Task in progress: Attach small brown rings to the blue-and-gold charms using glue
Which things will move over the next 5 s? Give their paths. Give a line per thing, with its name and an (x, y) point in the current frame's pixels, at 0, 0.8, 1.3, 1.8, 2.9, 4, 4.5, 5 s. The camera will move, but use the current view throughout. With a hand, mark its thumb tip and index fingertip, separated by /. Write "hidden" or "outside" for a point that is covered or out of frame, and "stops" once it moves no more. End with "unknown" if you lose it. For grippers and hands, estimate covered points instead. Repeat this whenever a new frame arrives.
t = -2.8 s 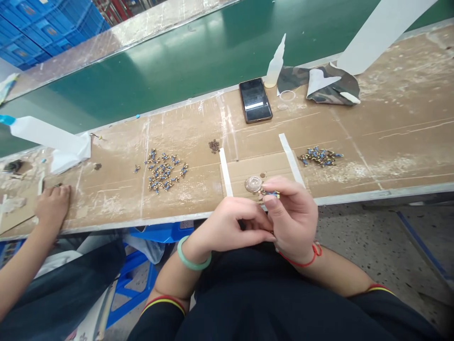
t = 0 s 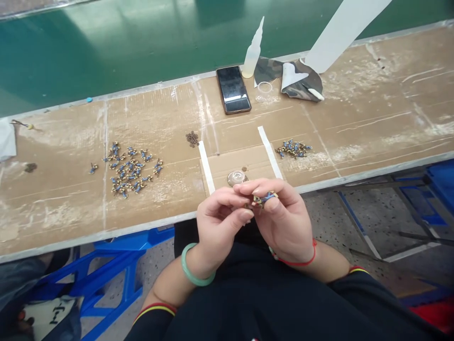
blue-and-gold charm: (265, 199) (278, 220) (288, 207) (305, 202) hidden hidden hidden hidden
small brown ring: (249, 206) (261, 217) (275, 204) (292, 198) hidden hidden hidden hidden
blue-and-gold charm: hidden hidden hidden hidden hidden hidden (235, 213) (265, 195)
left hand: (260, 213)/(252, 213) (254, 228)/(261, 215) (262, 231)/(274, 202) (274, 249)/(274, 195) (207, 199)/(210, 177) (233, 215)/(231, 211) (235, 208)/(228, 227) (220, 165)/(222, 182)
right hand: (263, 201)/(258, 198) (267, 228)/(264, 213) (282, 213)/(270, 205) (301, 210)/(286, 200) unknown

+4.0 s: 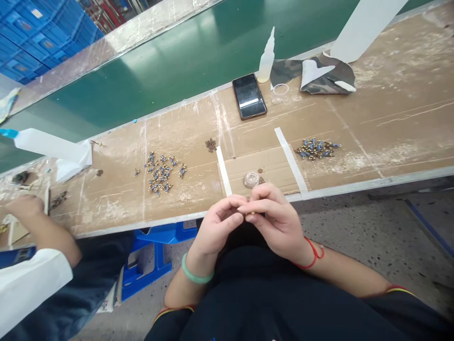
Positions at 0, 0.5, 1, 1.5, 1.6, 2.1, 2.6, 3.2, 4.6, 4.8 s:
blue-and-gold charm: hidden (247, 211) (276, 194) (291, 185) (291, 186) (303, 177) (299, 161) (321, 185) (297, 181) (298, 182)
left hand: (244, 212)/(245, 210) (246, 205)/(242, 224) (234, 167)/(237, 182) (227, 156)/(230, 162) (228, 155)/(230, 162) (238, 161)/(240, 169) (268, 208)/(281, 214) (292, 212)/(278, 224) (287, 228)/(283, 227) (293, 238)/(286, 239)
right hand: (248, 213)/(238, 212) (242, 218)/(247, 220) (269, 195)/(263, 191) (285, 186)/(277, 182) (285, 186)/(276, 183) (298, 174)/(282, 172) (298, 158)/(281, 156) (308, 184)/(298, 176) (299, 181)/(279, 176) (302, 180)/(280, 177)

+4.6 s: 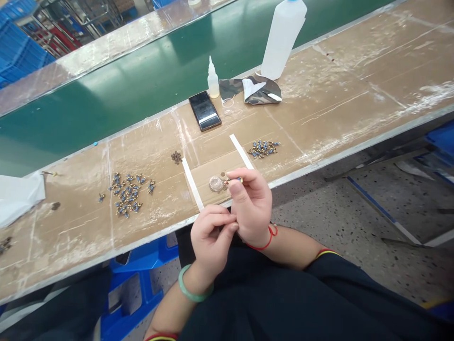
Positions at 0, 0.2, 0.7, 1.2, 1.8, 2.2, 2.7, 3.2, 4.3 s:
blue-and-gold charm: (234, 181) (234, 182) (225, 180) (229, 175) (222, 183) (220, 184) (221, 183) (223, 191) (231, 207)
small brown ring: hidden hidden hidden (207, 214) hidden hidden hidden (214, 204) (225, 205)
left hand: (241, 222)/(239, 222) (246, 229)/(243, 232) (234, 227)/(233, 224) (203, 211)/(212, 221) (199, 216)/(210, 227) (201, 216)/(211, 227) (201, 213)/(213, 222) (209, 201)/(219, 207) (223, 210)/(231, 214)
right hand: (232, 180)/(224, 179) (233, 179)/(224, 179) (230, 177)/(223, 175) (227, 176)/(222, 172) (218, 186)/(216, 184) (216, 186)/(215, 186) (220, 185)/(217, 186) (222, 192)/(219, 191) (226, 214)/(217, 208)

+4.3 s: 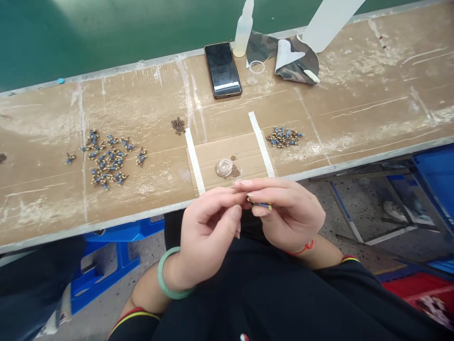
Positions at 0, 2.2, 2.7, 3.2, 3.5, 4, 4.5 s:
blue-and-gold charm: hidden hidden hidden hidden hidden (146, 159) (239, 229)
right hand: (248, 209)/(240, 201) (283, 126)/(271, 117) unknown

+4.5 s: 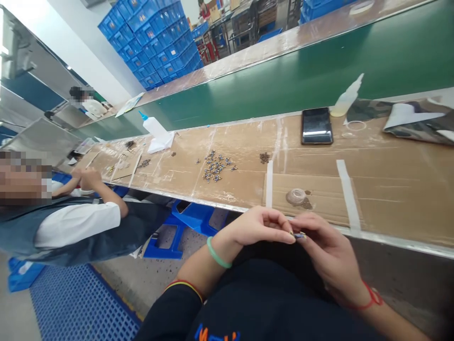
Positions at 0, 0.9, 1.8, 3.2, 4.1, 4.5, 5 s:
blue-and-gold charm: (299, 235) (352, 222) (323, 212) (311, 200) (317, 192) (304, 196) (305, 197)
small brown ring: hidden hidden hidden hidden (259, 202) (264, 204) (273, 207)
left hand: (305, 247)/(282, 236) (253, 162)/(258, 165) (283, 213)/(282, 221) (277, 231)/(270, 228) (260, 204)/(257, 209) (266, 217)/(265, 220) (265, 219)/(266, 222)

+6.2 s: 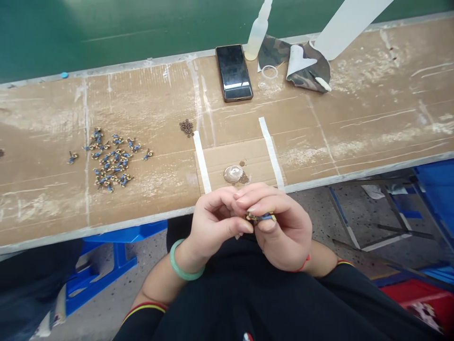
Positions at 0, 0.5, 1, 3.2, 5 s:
blue-and-gold charm: (261, 218) (276, 217) (286, 213) (299, 214) (218, 182)
small brown ring: (248, 217) (263, 209) (273, 206) (284, 209) (215, 176)
camouflage cloth with white backing: (296, 63) (296, 63) (296, 63) (296, 63) outside
left hand: (257, 231)/(237, 224) (265, 225)/(270, 217) (271, 233)/(287, 210) (287, 223)/(287, 206) (222, 175)/(207, 172)
right hand: (259, 223)/(240, 218) (267, 221)/(262, 207) (274, 216)/(261, 199) (281, 222)/(296, 190) outside

